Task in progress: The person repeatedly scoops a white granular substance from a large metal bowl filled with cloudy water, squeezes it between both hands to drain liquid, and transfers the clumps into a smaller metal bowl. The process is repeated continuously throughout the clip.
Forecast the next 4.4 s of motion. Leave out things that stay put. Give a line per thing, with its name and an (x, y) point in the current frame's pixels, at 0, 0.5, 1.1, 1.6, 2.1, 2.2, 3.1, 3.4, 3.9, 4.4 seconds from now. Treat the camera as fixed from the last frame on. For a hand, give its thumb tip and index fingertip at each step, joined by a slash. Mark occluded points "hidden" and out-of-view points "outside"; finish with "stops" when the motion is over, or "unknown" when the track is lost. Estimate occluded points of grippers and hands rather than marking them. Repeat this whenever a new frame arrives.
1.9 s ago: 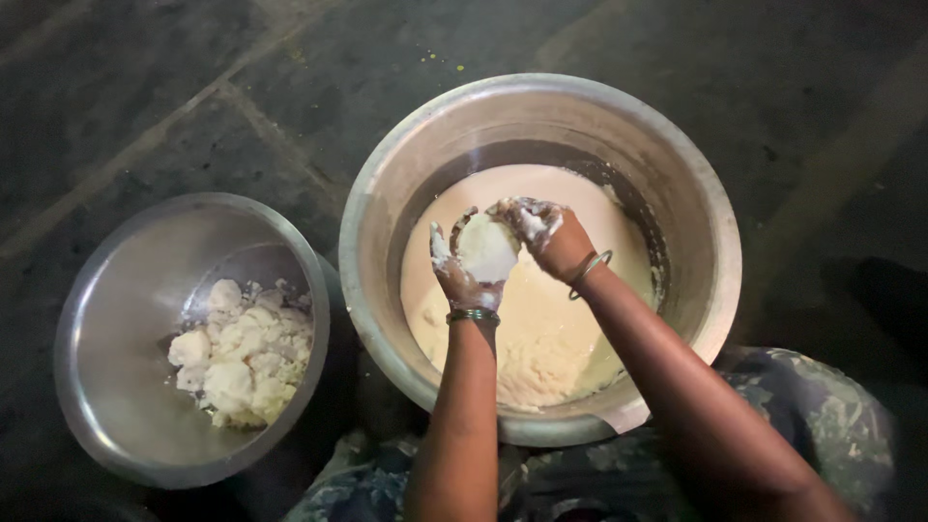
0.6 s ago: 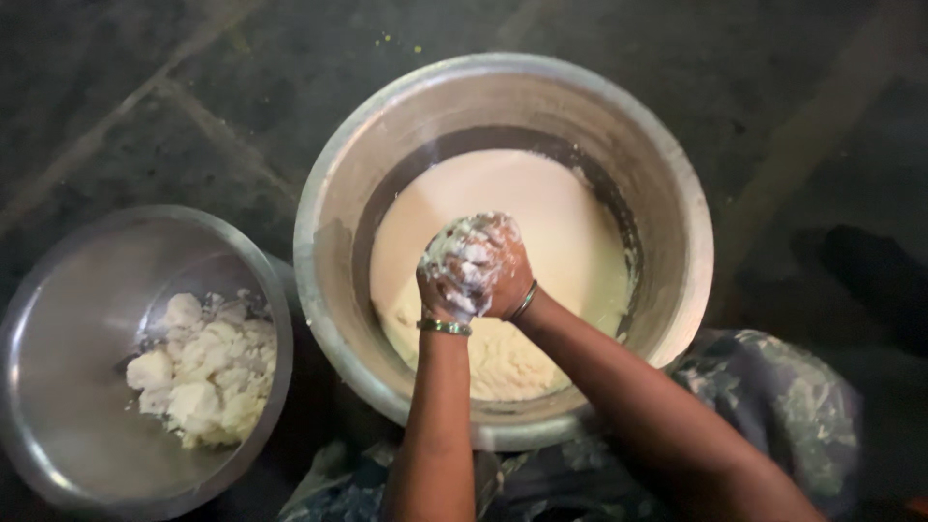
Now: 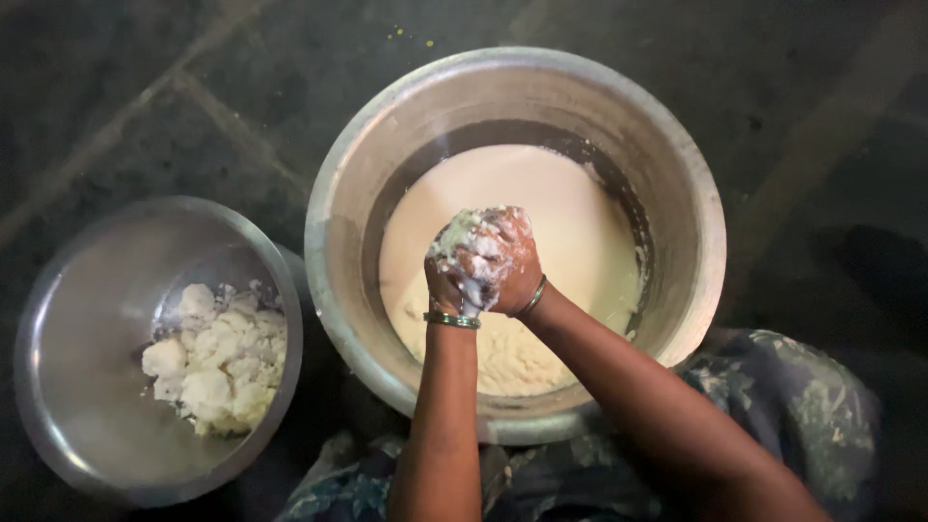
white granular clump: (477, 255) (474, 256) (463, 232) (517, 214) (516, 211) (513, 205) (502, 217) (503, 226) (485, 212) (457, 216)
left hand: (456, 233)/(471, 220) (445, 232)/(463, 218) (437, 217)/(455, 197) (510, 212)/(503, 187) (518, 200)/(514, 162) (520, 203)/(518, 163) (520, 208)/(507, 173) (520, 214)/(509, 175) (491, 195)/(483, 180) (423, 207)/(452, 179)
right hand: (451, 282)/(443, 261) (447, 285)/(438, 265) (471, 209)/(464, 192) (546, 163)/(498, 162) (542, 173)/(501, 180) (537, 173)/(502, 176) (511, 179)/(475, 189) (518, 181)/(481, 192) (506, 178)/(472, 187) (436, 242)/(442, 187)

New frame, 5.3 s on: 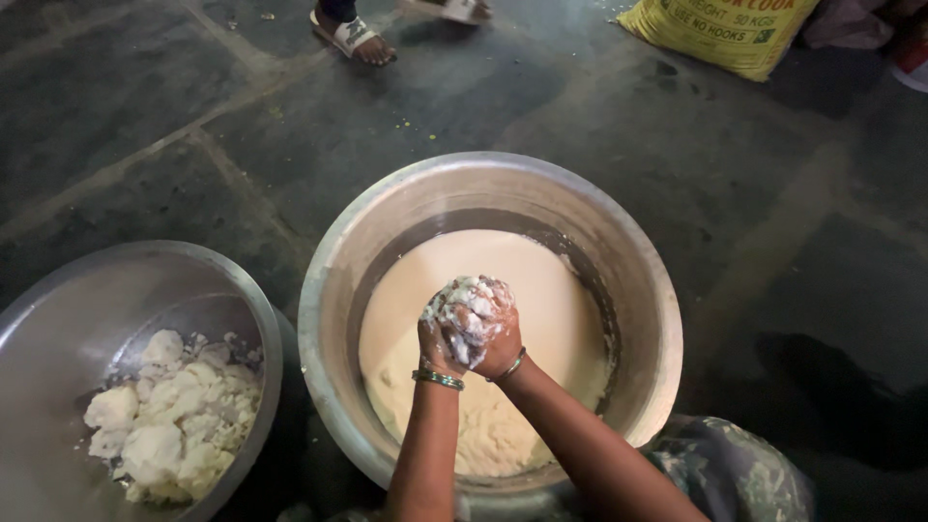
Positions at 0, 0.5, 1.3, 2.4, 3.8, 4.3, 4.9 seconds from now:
white granular clump: (467, 315) (461, 315) (489, 298) (505, 301) (500, 302) (240, 286) (87, 362)
left hand: (443, 294)/(464, 284) (439, 296)/(458, 288) (478, 317)/(475, 280) (531, 287)/(529, 270) (407, 286)/(389, 280) (404, 299)/(379, 302) (423, 318)/(405, 310)
right hand: (441, 333)/(441, 310) (437, 335)/(436, 312) (510, 266)/(491, 265) (514, 273)/(495, 274) (503, 269)/(477, 278) (207, 227)/(182, 261) (471, 260)/(483, 262)

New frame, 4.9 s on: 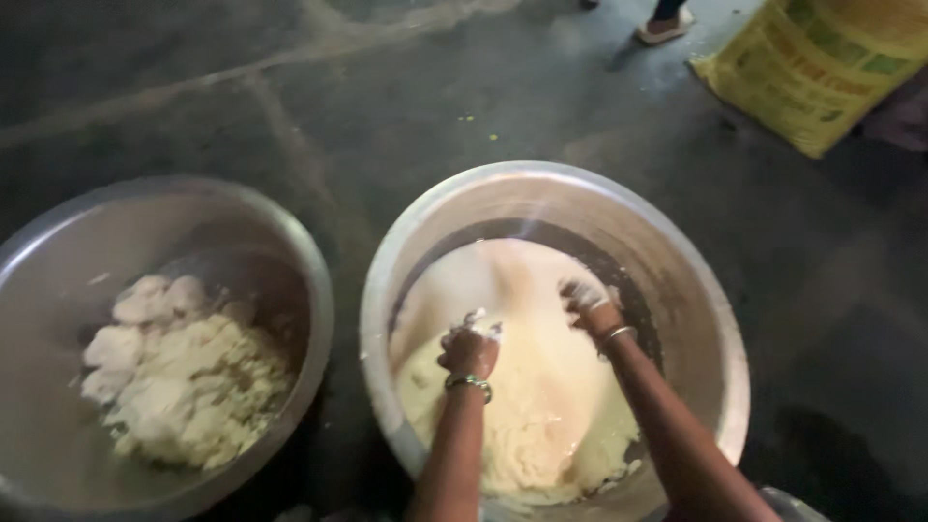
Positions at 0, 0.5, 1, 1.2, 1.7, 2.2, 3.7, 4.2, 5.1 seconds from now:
white granular clump: hidden hidden hidden hidden (517, 402) (529, 351) (544, 314) (549, 323) (557, 325)
left hand: (504, 323)/(482, 310) (484, 305)/(471, 272) (493, 342)/(470, 311) (507, 365)/(482, 336) (534, 395)/(505, 369) (548, 322)/(517, 300) (507, 291)/(526, 276) (508, 289)/(542, 280) (514, 296)/(535, 284)
right hand: (565, 274)/(567, 278) (535, 307)/(547, 270) (562, 323)/(579, 306) (562, 361)/(569, 364) (526, 403)/(525, 407) (533, 325)/(515, 323) (563, 311)/(567, 281) (525, 350)/(526, 321) (538, 348)/(549, 317)

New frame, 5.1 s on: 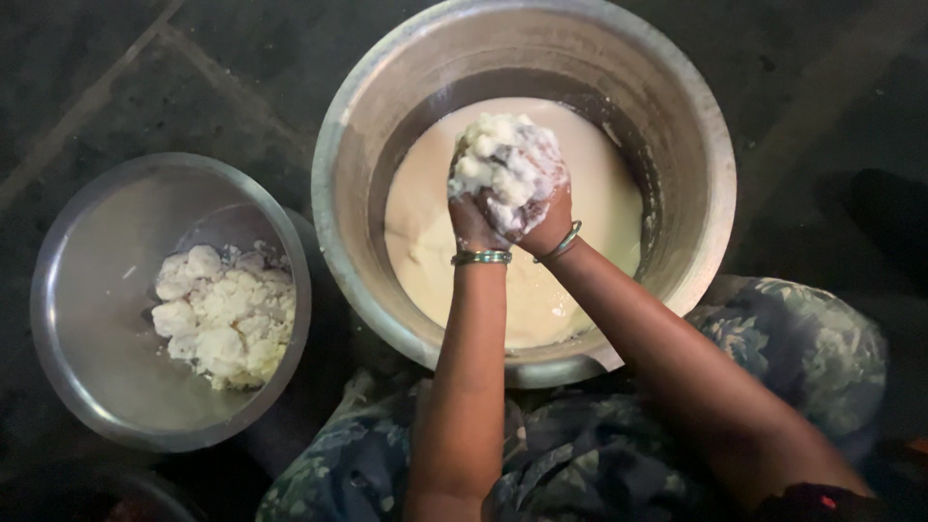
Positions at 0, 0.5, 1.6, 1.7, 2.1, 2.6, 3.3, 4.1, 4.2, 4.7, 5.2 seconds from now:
white granular clump: (503, 165) (491, 160) (535, 172) (532, 177) (535, 153) (484, 186) (534, 165) (497, 176) (468, 182) (485, 176) (488, 178)
left hand: (463, 152)/(485, 132) (448, 150)/(470, 125) (569, 164)/(543, 138) (564, 167)/(541, 144) (556, 147)/(525, 115) (431, 169)/(461, 154) (529, 146)/(503, 136) (478, 148)/(472, 134) (435, 153)/(445, 133) (430, 144)/(475, 123) (447, 145)/(480, 127)
right hand: (476, 192)/(471, 159) (581, 115)/(540, 110) (558, 129)/(528, 131) (551, 138)/(527, 137) (562, 118)/(539, 120) (537, 119)/(519, 120) (585, 119)/(531, 119) (507, 151)/(499, 151) (483, 162)/(477, 139) (486, 160)/(484, 129) (465, 188)/(467, 154)

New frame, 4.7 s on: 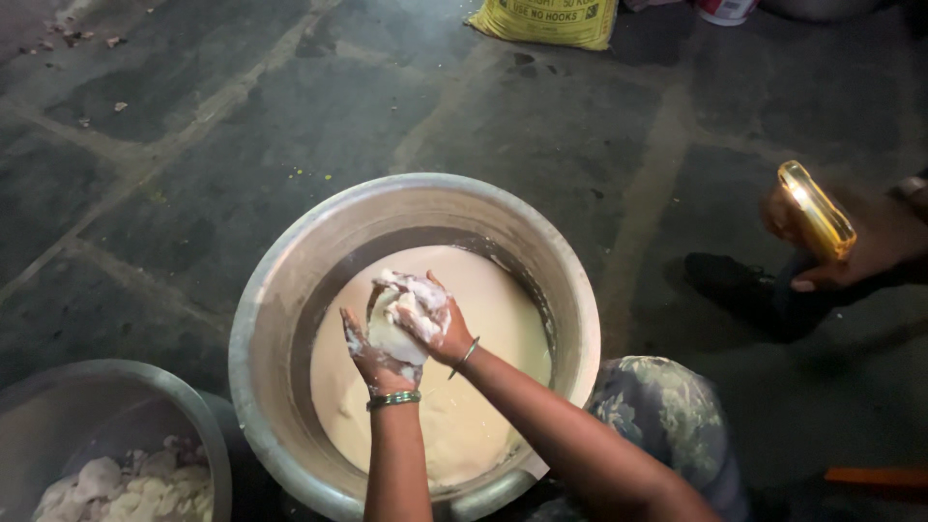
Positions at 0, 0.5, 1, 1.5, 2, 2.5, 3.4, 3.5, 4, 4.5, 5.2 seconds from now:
white granular clump: (397, 325) (399, 327) (406, 328) (396, 324) (431, 297) (417, 316) (420, 311) (422, 315) (421, 310) (383, 315) (392, 321)
left hand: (343, 309)/(381, 282) (359, 305)/(385, 285) (366, 308)/(394, 292) (345, 317)/(372, 296) (405, 289)/(394, 274) (434, 294)/(406, 279) (438, 295)/(433, 284) (439, 297)/(435, 289) (438, 291)/(429, 280) (334, 303)/(362, 282) (337, 294)/(388, 258)
right hand: (394, 312)/(388, 287) (378, 342)/(373, 313) (386, 334)/(382, 313) (459, 273)/(430, 272) (459, 260)/(420, 263) (422, 285)/(400, 276) (436, 281)/(416, 288) (436, 284)/(417, 293) (441, 273)/(417, 286) (420, 275)/(409, 280) (378, 343)/(372, 309)

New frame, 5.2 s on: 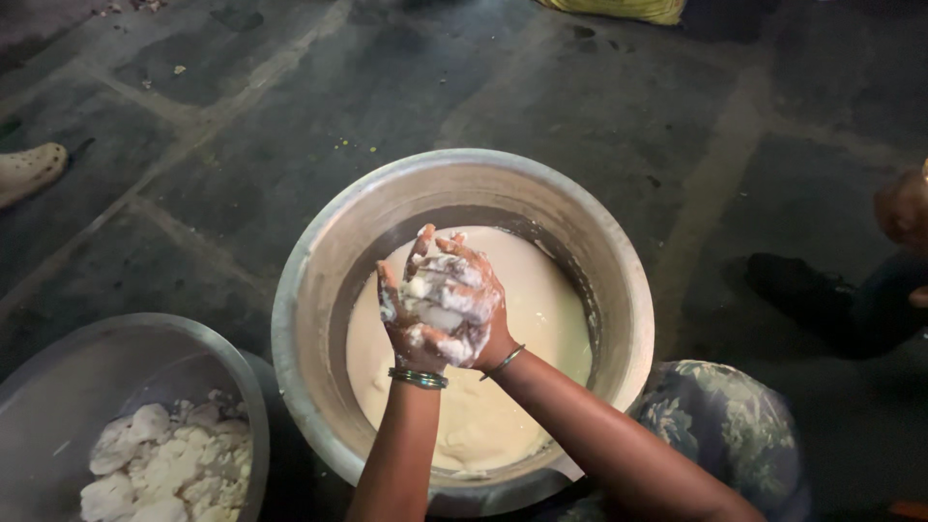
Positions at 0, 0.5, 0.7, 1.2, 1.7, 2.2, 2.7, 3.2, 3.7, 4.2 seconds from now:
white granular clump: (435, 300) (439, 311) (442, 313) (444, 315) (441, 313) (424, 297) (471, 287) (468, 290) (478, 301) (477, 305)
left hand: (380, 267)/(434, 233) (414, 282)/(438, 266) (426, 291)/(440, 273) (423, 290)/(443, 277) (420, 291)/(438, 278) (398, 291)/(415, 267) (454, 274)/(453, 252) (514, 287)/(490, 258) (503, 293)/(498, 274) (501, 296)/(498, 279)
right hand: (421, 323)/(416, 286) (420, 321)/(417, 302) (425, 321)/(424, 304) (425, 322)/(429, 303) (425, 321)/(429, 303) (419, 304)/(417, 284) (491, 252)/(434, 251) (480, 266)/(458, 258) (482, 278)/(468, 275) (484, 283)/(473, 280)

